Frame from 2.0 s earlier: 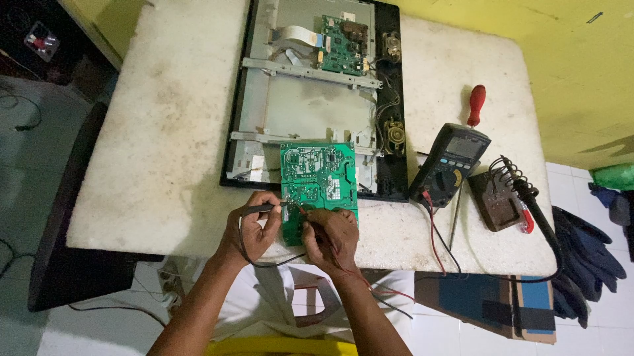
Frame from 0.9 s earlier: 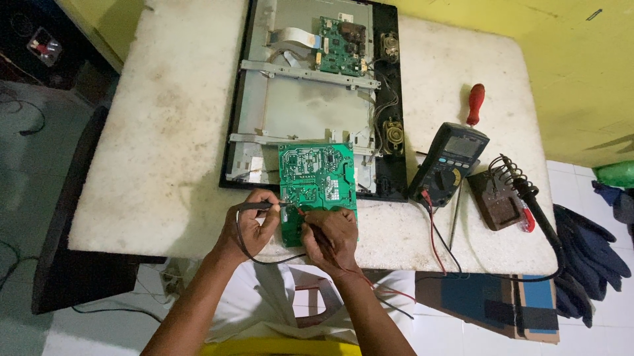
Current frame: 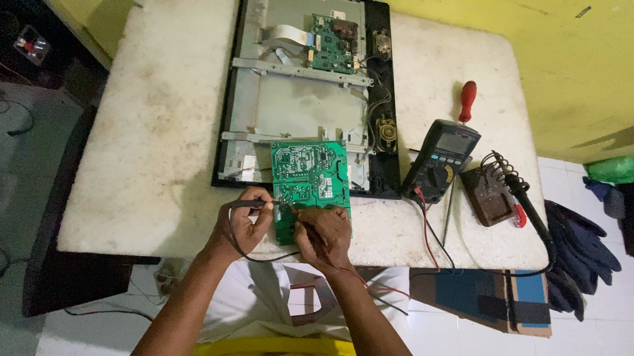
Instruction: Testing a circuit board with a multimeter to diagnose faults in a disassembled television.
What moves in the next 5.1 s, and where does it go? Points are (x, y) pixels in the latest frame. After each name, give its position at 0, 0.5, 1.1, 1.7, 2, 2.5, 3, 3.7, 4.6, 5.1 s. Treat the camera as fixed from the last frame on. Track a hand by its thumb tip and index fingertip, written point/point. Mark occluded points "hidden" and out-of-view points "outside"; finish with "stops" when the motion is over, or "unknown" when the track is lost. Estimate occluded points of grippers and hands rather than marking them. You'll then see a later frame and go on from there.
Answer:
black multimeter probe: (252, 204) (253, 203) (252, 203) (253, 202) (253, 202) (253, 201) (253, 201) (256, 198) (293, 178) (298, 181)
left hand: (269, 206)/(269, 203) (269, 204)/(270, 202) (269, 204)/(270, 202) (270, 205)/(270, 202) (269, 205)/(270, 203) (270, 204)/(271, 203) (269, 203)/(269, 203) (272, 203)/(270, 203) (298, 193)/(286, 192) (304, 198)/(287, 196)

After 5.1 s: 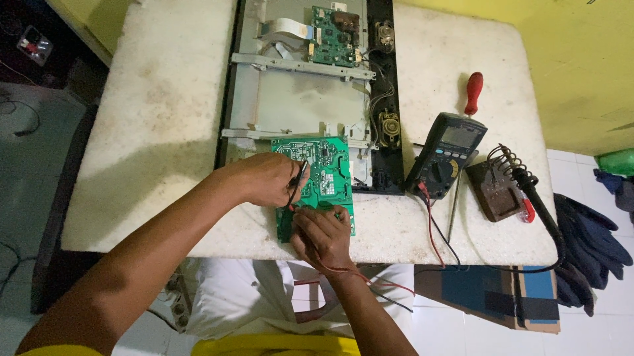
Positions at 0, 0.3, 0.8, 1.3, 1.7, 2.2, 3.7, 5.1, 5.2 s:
black multimeter probe: (298, 177) (301, 179) (298, 175) (294, 174) (294, 174) (297, 175) (247, 176) (258, 220) (258, 220)
red multimeter probe: (301, 224) (303, 226) (298, 225) (300, 223) (299, 223) (297, 224) (300, 218) (310, 216) (309, 216)
left hand: (305, 195)/(287, 193) (306, 197)/(289, 195) (304, 194)/(289, 191) (299, 187)/(283, 187) (296, 188)/(282, 189) (300, 198)/(287, 193) (266, 179)/(264, 178) (271, 215)/(269, 211) (271, 215)/(270, 212)

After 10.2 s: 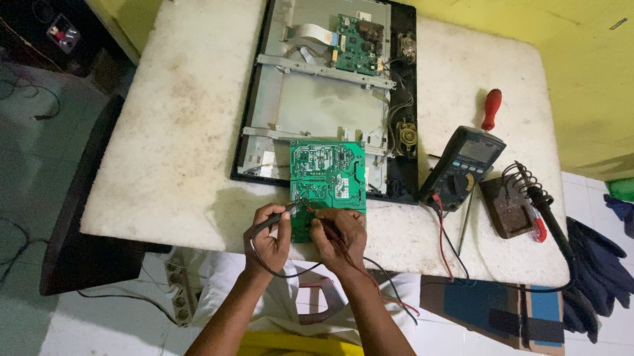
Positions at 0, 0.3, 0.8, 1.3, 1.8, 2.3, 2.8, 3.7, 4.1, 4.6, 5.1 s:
red multimeter probe: (325, 222) (325, 222) (325, 222) (325, 222) (327, 223) (326, 223) (334, 210) stops
right hand: (315, 224)/(316, 216) (315, 223)/(316, 217) (315, 223)/(315, 216) (316, 222)/(316, 216) (316, 222)/(315, 217) (316, 223)/(317, 215) (323, 210)/(325, 205) (316, 214)/(317, 208) stops

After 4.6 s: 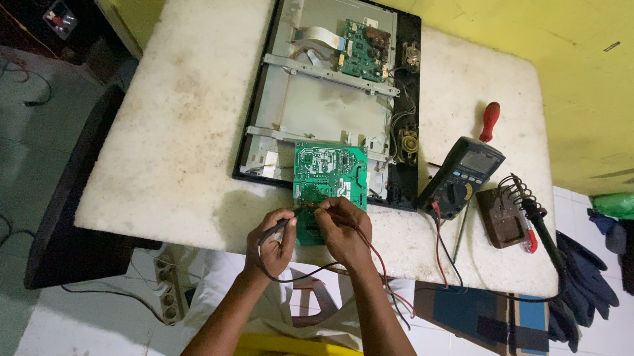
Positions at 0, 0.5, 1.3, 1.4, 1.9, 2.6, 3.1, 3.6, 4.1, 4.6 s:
red multimeter probe: (335, 214) (334, 214) (335, 215) (335, 217) (336, 222) (333, 220) (332, 221) (329, 241) stops
right hand: (319, 213)/(319, 207) (320, 214)/(320, 209) (320, 215)/(321, 211) (321, 214)/(322, 214) (322, 216)/(320, 214) (318, 216)/(318, 215) (317, 216)/(318, 216) (319, 237)/(322, 237) (314, 239)/(314, 237) (322, 239)/(318, 234)

